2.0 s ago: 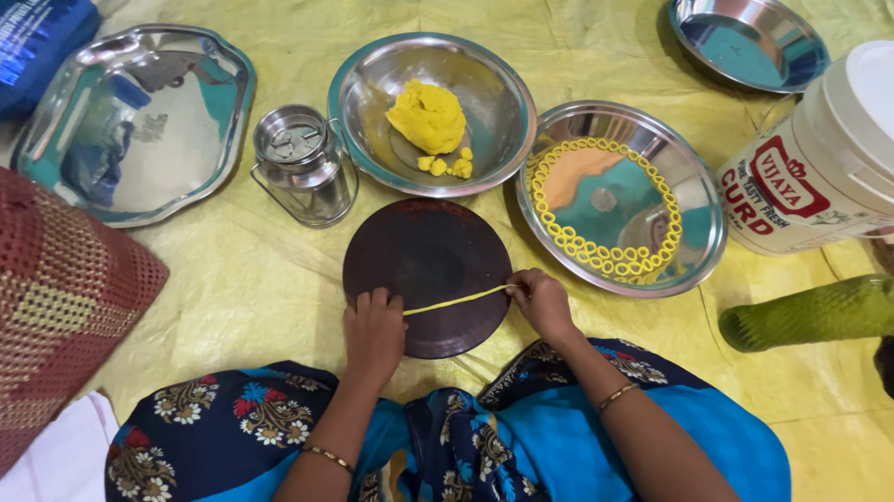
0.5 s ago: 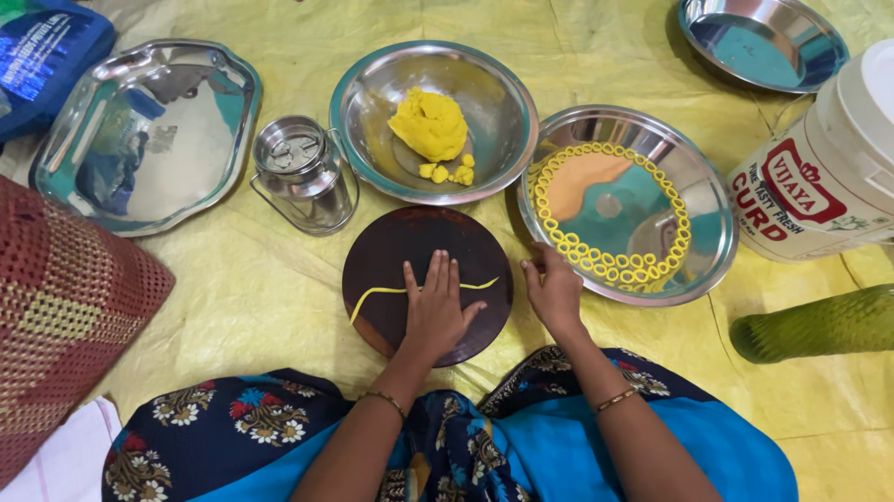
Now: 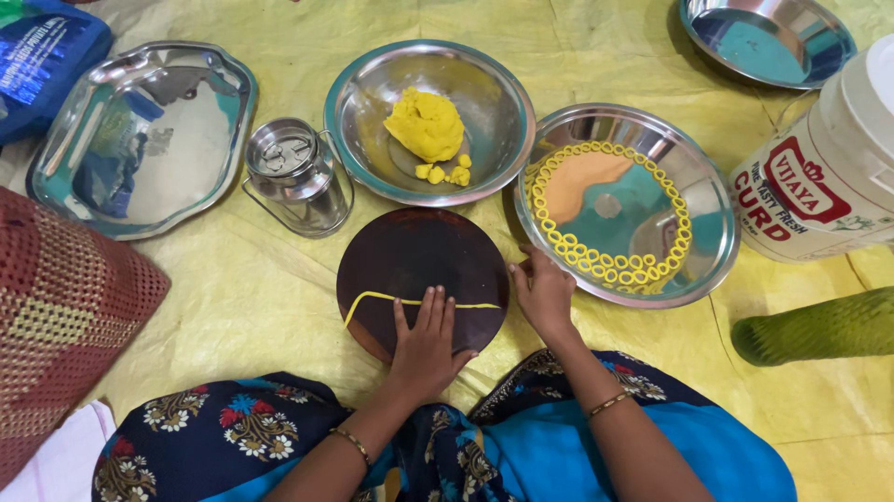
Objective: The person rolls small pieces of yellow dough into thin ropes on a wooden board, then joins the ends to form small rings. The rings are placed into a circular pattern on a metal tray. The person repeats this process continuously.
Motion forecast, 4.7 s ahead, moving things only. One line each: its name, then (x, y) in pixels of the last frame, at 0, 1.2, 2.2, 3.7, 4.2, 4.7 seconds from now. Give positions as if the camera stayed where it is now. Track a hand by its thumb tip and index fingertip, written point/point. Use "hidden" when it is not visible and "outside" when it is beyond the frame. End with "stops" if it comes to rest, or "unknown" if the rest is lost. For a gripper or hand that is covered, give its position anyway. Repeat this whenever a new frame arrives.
left hand: (475, 352)/(447, 297) (480, 372)/(454, 314) (468, 325)/(438, 276) (494, 354)/(466, 303) (508, 339)/(479, 288) (509, 350)/(481, 298)

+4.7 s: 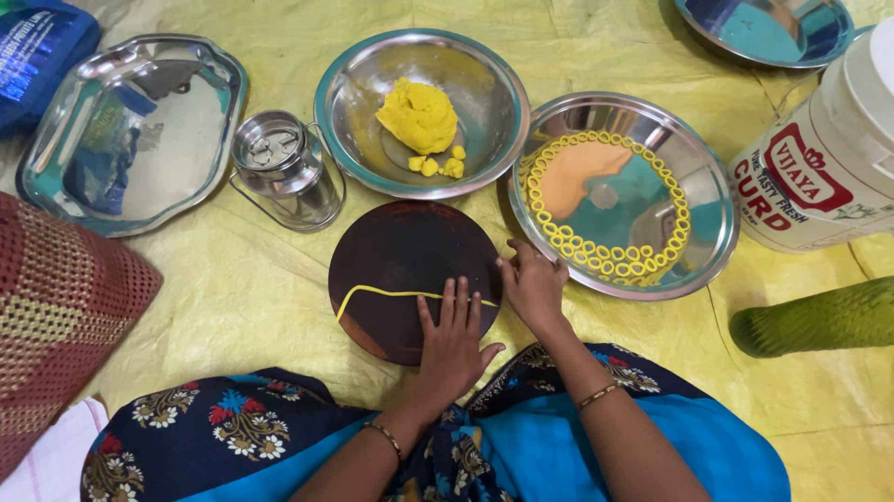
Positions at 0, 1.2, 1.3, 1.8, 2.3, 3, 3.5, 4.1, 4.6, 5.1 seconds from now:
left hand: (502, 344)/(474, 292) (512, 340)/(486, 289) (511, 348)/(487, 297) (499, 338)/(470, 287) (449, 317)/(422, 272) (475, 338)/(450, 287) (457, 326)/(432, 280) (456, 299)/(455, 294) (459, 299)/(455, 299) (460, 284)/(458, 284)
right hand: (501, 261)/(511, 244) (502, 263)/(512, 246) (502, 264)/(512, 247) (502, 264)/(512, 246) (497, 272)/(500, 261) (494, 276)/(498, 265) (501, 281)/(501, 269) (494, 305)/(496, 293) (498, 290)/(499, 282) (480, 300)/(474, 289)

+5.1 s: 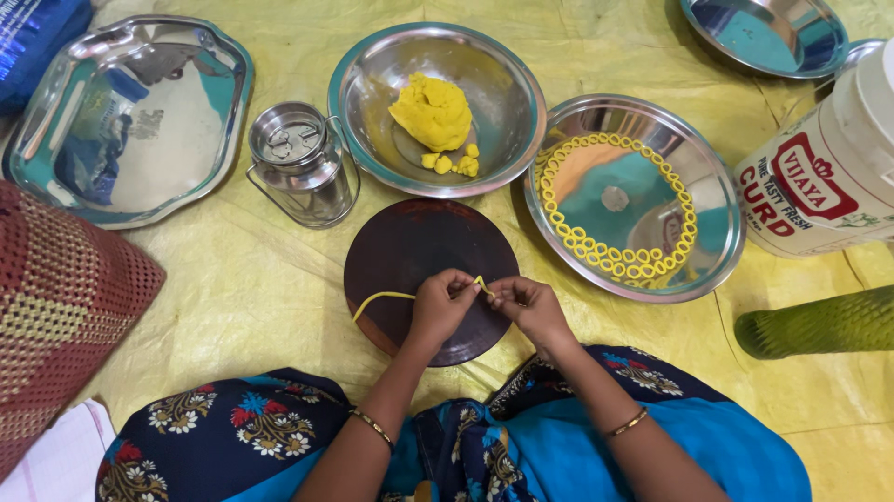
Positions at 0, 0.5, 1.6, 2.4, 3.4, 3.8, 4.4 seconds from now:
right hand: (496, 302)/(489, 291) (490, 292)/(486, 290) (481, 289)/(482, 278) (496, 280)/(485, 281) (477, 299)/(478, 272) (481, 298)/(482, 272) (491, 287)/(495, 265)

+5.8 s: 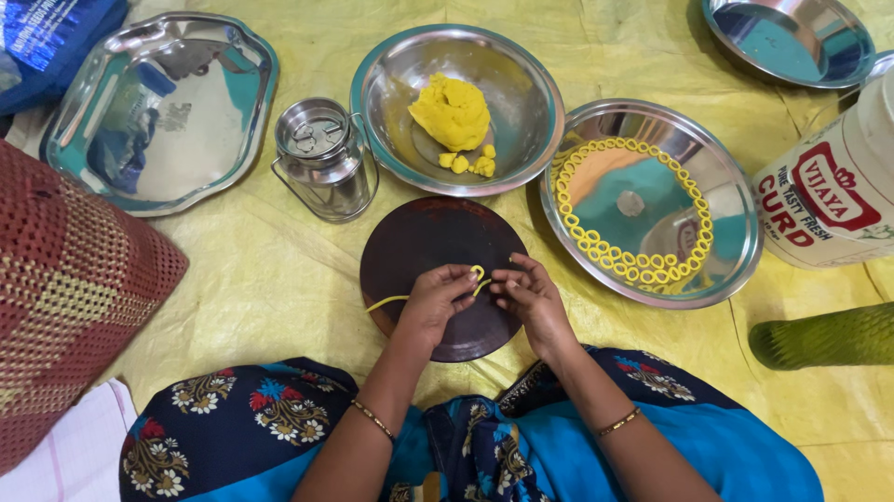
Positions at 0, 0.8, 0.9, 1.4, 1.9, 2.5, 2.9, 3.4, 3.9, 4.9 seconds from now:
thin yellow dough rope: (409, 297) (438, 302) (441, 304) (443, 302) (442, 301) (412, 297) (415, 297) (413, 296) stops
small yellow dough ring: (476, 272) (456, 263) (457, 263) (456, 263) (465, 274) (479, 285) (482, 292) (482, 286) (475, 271) (471, 271)
left hand: (471, 277)/(472, 273) (457, 267)/(454, 264) (456, 267)/(455, 263) (452, 265)/(452, 263) (457, 270)/(462, 272) (474, 281)/(475, 284) (479, 284)/(479, 293) (478, 284)/(480, 290) (469, 277)/(475, 272) (472, 277)/(473, 272)
right hand: (509, 282)/(511, 258) (504, 296)/(494, 276) (503, 294)/(496, 281) (498, 290)/(503, 285) (497, 285)/(497, 277) (486, 296)/(490, 269) (490, 293)/(492, 267) (495, 285)/(497, 263) (496, 284)/(497, 266) (494, 287)/(493, 270)

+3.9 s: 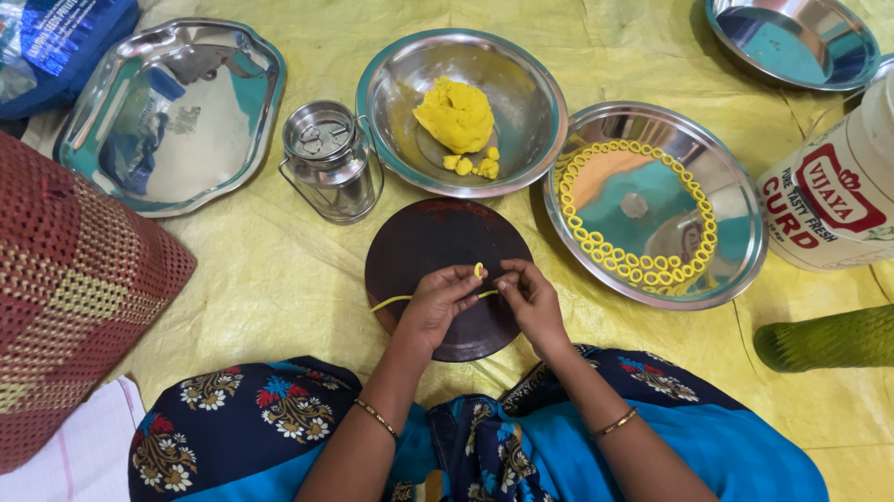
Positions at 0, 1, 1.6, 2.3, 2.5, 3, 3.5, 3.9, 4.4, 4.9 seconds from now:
thin yellow dough rope: (412, 297) (412, 298) (413, 298) (420, 297) (424, 296) (425, 296) (433, 295) (434, 289) stops
small yellow dough ring: (479, 271) (475, 271) (476, 271) (482, 281) (492, 284) (499, 282) (638, 223) (688, 252) (682, 256) (682, 255)
left hand: (474, 277)/(479, 272) (476, 277)/(478, 272) (477, 279)/(481, 273) (480, 277)/(479, 278) (488, 292)/(484, 288) (494, 286)/(487, 275) (485, 284)/(482, 275) stops
right hand: (501, 284)/(502, 266) (498, 287)/(498, 271) (497, 288)/(496, 275) (504, 283)/(497, 273) (508, 282)/(497, 272) (507, 283)/(508, 268) (641, 225)/(648, 214) (692, 248)/(696, 237) (686, 249)/(684, 240) (688, 253)/(680, 246)

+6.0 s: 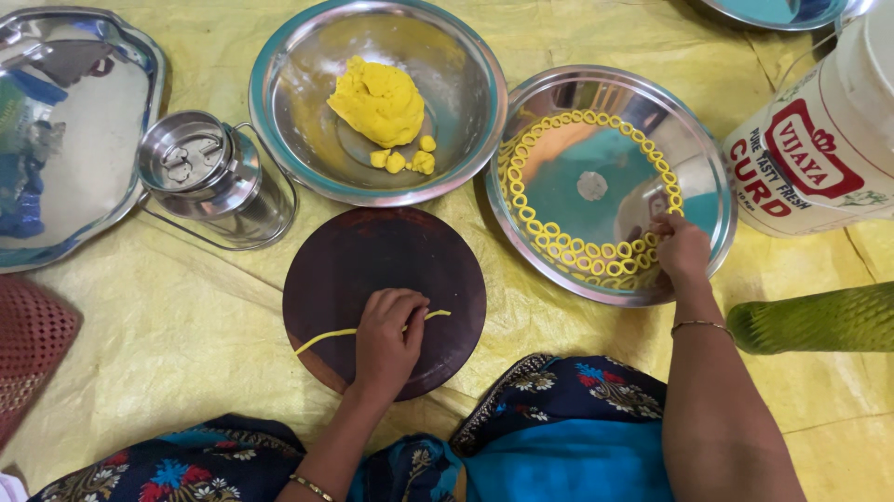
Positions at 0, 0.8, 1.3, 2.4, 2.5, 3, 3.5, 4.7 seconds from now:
thin yellow dough rope: (363, 329) (364, 331) (363, 331) (363, 331) (363, 332) (364, 331) (363, 332) (350, 342)
left hand: (422, 308)/(423, 302) (422, 309)/(424, 303) (423, 309)/(423, 304) (421, 309)/(422, 305) (422, 309)/(423, 305) (423, 310)/(424, 306) (423, 310)/(423, 306) (421, 334)/(420, 329)
right hand: (667, 235)/(656, 218) (666, 237)/(655, 222) (664, 246)/(650, 230) (662, 254)/(650, 233) (665, 251)/(649, 232) (663, 255)/(646, 231) (663, 250)/(655, 228) (606, 296)/(623, 292)

